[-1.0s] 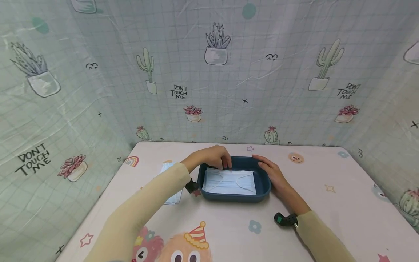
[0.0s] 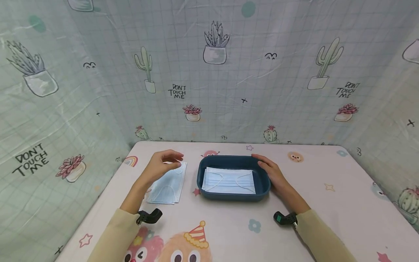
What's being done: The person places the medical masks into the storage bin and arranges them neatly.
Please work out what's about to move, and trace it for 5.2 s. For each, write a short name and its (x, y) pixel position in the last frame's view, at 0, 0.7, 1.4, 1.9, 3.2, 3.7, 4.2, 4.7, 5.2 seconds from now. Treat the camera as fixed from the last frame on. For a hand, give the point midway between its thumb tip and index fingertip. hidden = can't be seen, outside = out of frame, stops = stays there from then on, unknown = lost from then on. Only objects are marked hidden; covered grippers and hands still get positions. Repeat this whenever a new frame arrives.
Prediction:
light blue medical mask: (168, 183) (168, 183) (166, 182) (167, 181) (163, 181) (161, 181) (160, 181) (161, 178) (161, 174)
left hand: (180, 160) (160, 170) (161, 178) (160, 179) (160, 179) (160, 179) (160, 179) (159, 176) (159, 170)

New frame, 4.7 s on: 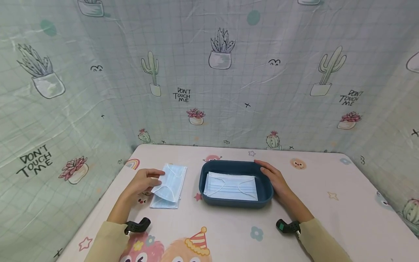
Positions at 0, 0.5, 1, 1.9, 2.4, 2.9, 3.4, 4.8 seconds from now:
light blue medical mask: (170, 183) (169, 178) (170, 171) (176, 163) (181, 165) (197, 172) (210, 170) (235, 175)
left hand: (161, 179) (161, 174) (161, 166) (164, 160) (171, 161) (187, 168) (201, 164) (233, 164)

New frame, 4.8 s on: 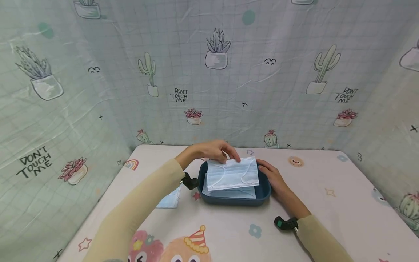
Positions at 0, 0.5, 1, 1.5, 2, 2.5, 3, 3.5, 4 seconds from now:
light blue medical mask: (232, 174) (233, 183) (230, 182) stops
left hand: (231, 163) (233, 173) (230, 172) (229, 173) (228, 173) (229, 173) (225, 160) (196, 155) (163, 160)

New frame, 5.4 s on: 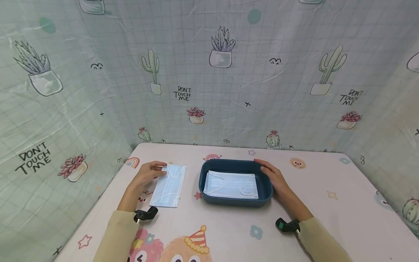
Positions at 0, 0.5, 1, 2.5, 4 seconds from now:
light blue medical mask: (169, 186) (169, 184) (167, 178) stops

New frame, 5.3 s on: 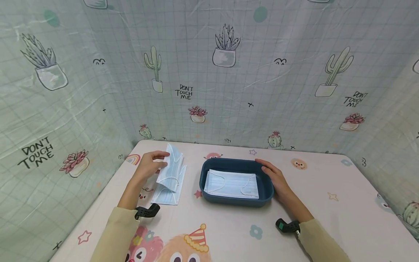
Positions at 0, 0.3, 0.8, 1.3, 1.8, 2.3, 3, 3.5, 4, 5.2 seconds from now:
light blue medical mask: (170, 168) (170, 169) (168, 172) (171, 167) (181, 165) (185, 168) (186, 171) stops
left hand: (165, 159) (165, 161) (161, 167) (164, 165) (174, 161) (178, 163) stops

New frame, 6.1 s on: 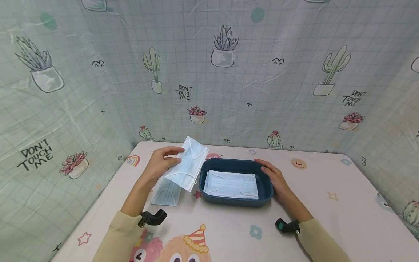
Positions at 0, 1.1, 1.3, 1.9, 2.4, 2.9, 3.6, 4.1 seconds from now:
light blue medical mask: (187, 164) (223, 168) (230, 169) (236, 183) stops
left hand: (180, 155) (219, 157) (227, 158) (237, 173) (231, 172) (231, 172) (229, 165) (212, 159)

